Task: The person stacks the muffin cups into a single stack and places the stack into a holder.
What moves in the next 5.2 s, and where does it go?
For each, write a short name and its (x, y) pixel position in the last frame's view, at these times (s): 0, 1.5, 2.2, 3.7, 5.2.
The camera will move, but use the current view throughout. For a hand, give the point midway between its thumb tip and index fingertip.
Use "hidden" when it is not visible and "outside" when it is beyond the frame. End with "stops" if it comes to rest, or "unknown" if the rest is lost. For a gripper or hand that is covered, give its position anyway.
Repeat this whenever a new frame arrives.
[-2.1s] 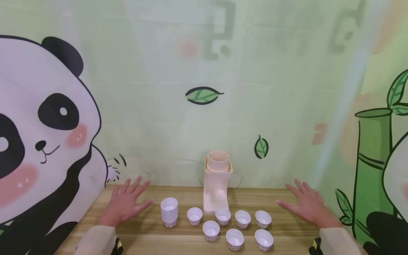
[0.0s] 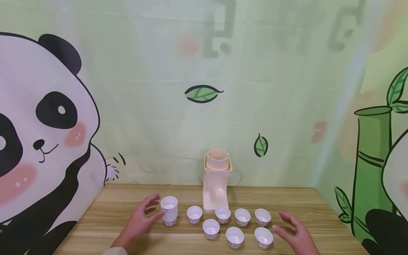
white patterned muffin cup: (264, 237) (264, 238) (264, 237) (258, 235) (229, 221)
right hand: (268, 211) (257, 226) (255, 226) (250, 224) (224, 211)

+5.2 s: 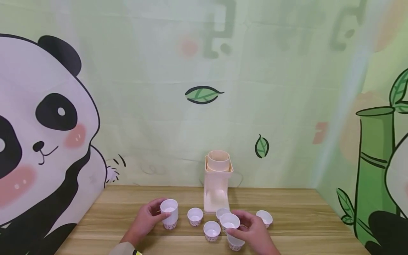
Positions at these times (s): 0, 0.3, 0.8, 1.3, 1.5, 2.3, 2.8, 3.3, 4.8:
stack of white muffin cups: (170, 215) (170, 215) (170, 216) (170, 219) (171, 219) (171, 221) stops
white patterned muffin cup: (230, 223) (226, 222) (224, 222) (220, 223) (218, 223) (210, 221) (204, 218) (198, 214) (180, 207)
right hand: (225, 213) (222, 213) (220, 213) (217, 213) (215, 213) (207, 212) (202, 208) (197, 204) (180, 199)

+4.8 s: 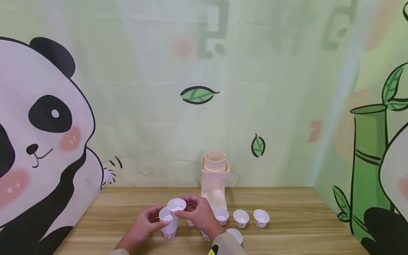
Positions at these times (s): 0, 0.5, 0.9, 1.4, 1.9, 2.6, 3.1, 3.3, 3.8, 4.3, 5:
white patterned muffin cup: (177, 208) (172, 208) (169, 208) (168, 210) stops
right hand: (177, 199) (173, 199) (171, 199) (170, 202) (170, 203) (170, 204) (170, 204) (170, 204) (170, 205) (170, 205) (174, 207)

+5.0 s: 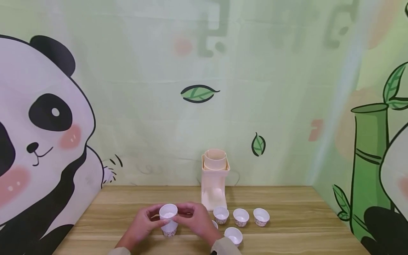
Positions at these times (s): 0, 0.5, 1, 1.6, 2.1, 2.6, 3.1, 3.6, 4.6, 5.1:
right hand: (174, 206) (185, 203) (200, 207) (215, 212) (223, 216) (227, 221) (228, 224) stops

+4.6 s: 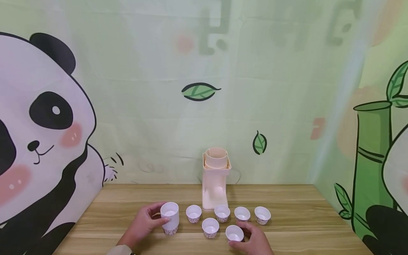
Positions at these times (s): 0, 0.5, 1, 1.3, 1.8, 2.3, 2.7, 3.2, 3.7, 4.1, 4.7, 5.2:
white patterned muffin cup: (235, 235) (235, 236) (235, 236) (233, 236) (229, 233) (222, 229) (218, 226) (210, 222) (203, 219) (198, 216) (191, 213) (186, 209)
right hand: (227, 224) (228, 224) (228, 225) (227, 224) (223, 223) (216, 219) (213, 216) (207, 213) (200, 209) (196, 206) (190, 204) (186, 200)

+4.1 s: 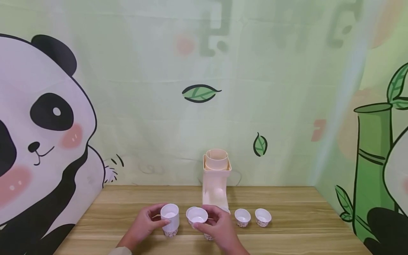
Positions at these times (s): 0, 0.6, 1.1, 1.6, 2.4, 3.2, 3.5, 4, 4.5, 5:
white patterned muffin cup: (198, 217) (191, 214) (186, 210) (181, 206) (173, 205) (171, 207) stops
right hand: (196, 208) (190, 205) (186, 202) (181, 198) (174, 196) (171, 198) (171, 199) stops

